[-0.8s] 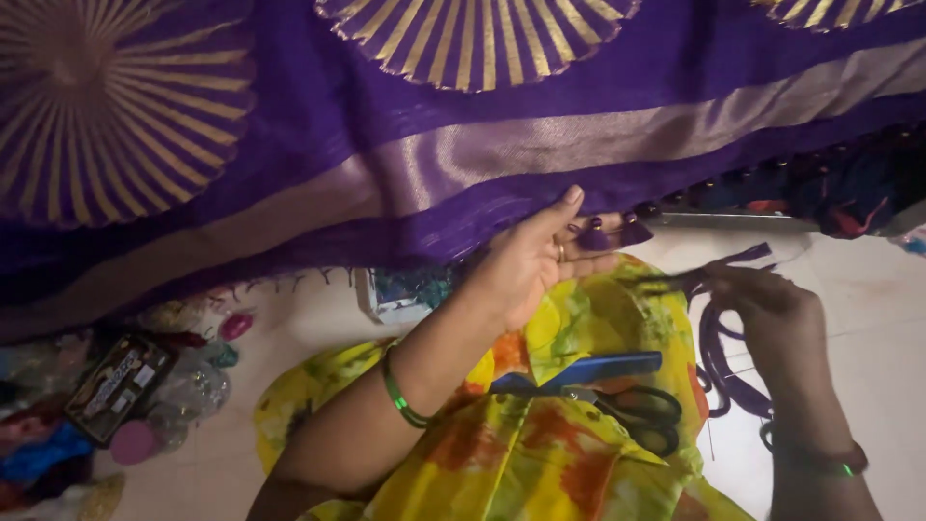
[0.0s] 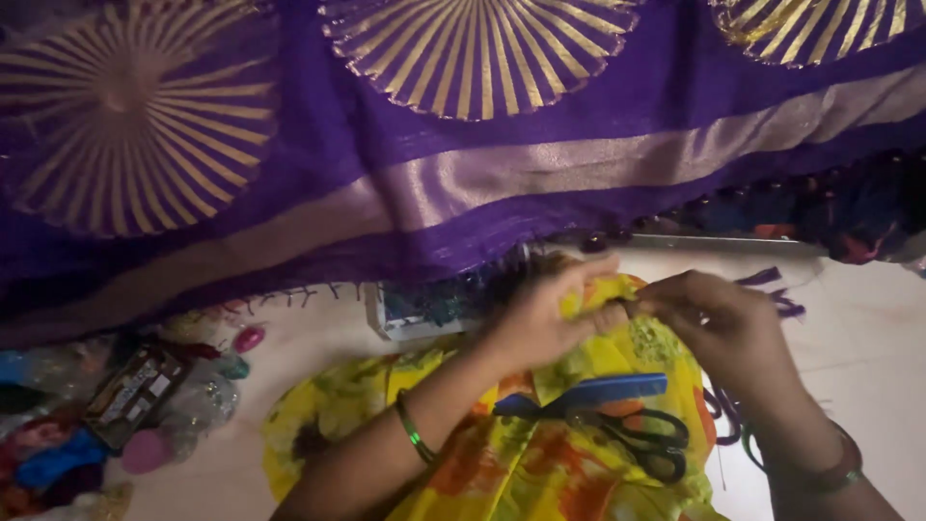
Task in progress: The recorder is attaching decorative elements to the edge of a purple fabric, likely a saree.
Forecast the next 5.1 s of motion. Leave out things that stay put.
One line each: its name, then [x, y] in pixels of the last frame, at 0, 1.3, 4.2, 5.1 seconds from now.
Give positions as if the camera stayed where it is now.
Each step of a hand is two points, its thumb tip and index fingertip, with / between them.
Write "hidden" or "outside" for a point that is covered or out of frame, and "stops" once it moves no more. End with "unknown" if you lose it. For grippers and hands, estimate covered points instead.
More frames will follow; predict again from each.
black-handled scissors: [593, 417] [591, 423] [787, 347] [620, 432]
short purple thread bundle: [632, 307] [642, 345] [642, 345] [657, 342]
purple saree with gold pattern: [434, 152] [440, 167] [436, 173] [440, 180]
left hand: [619, 300]/[611, 263] [630, 244]/[637, 242] [634, 262]/[637, 267] [605, 219]/[636, 250]
right hand: [652, 309]/[650, 294] [646, 477]/[623, 434] [889, 497]/[852, 425] [606, 378]/[589, 356]

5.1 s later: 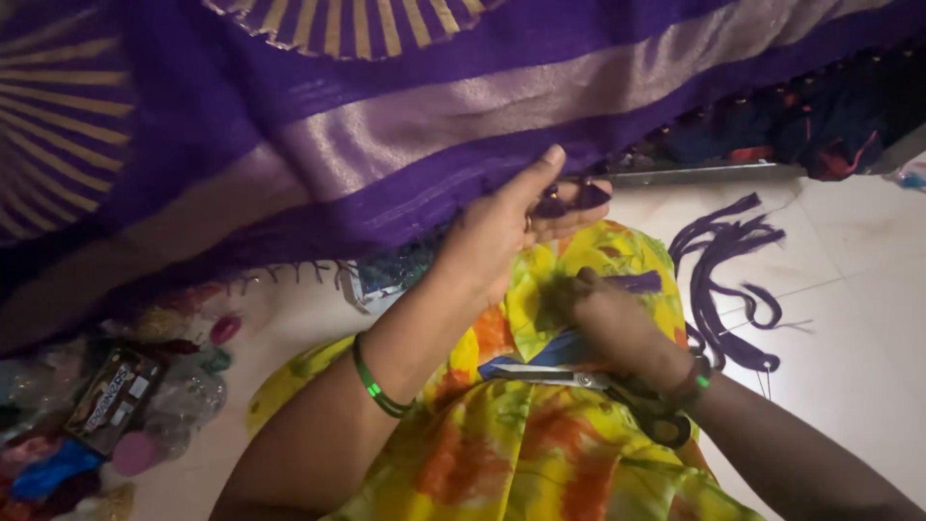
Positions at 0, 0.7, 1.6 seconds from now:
short purple thread bundle: [625, 284] hidden [590, 271]
purple saree with gold pattern: [376, 130] [377, 110] [374, 124]
left hand: [553, 154]/[592, 187] [562, 321]/[554, 280] [536, 210]/[536, 207]
right hand: [583, 325]/[565, 304] [551, 299]/[549, 287] [656, 255]/[659, 242]

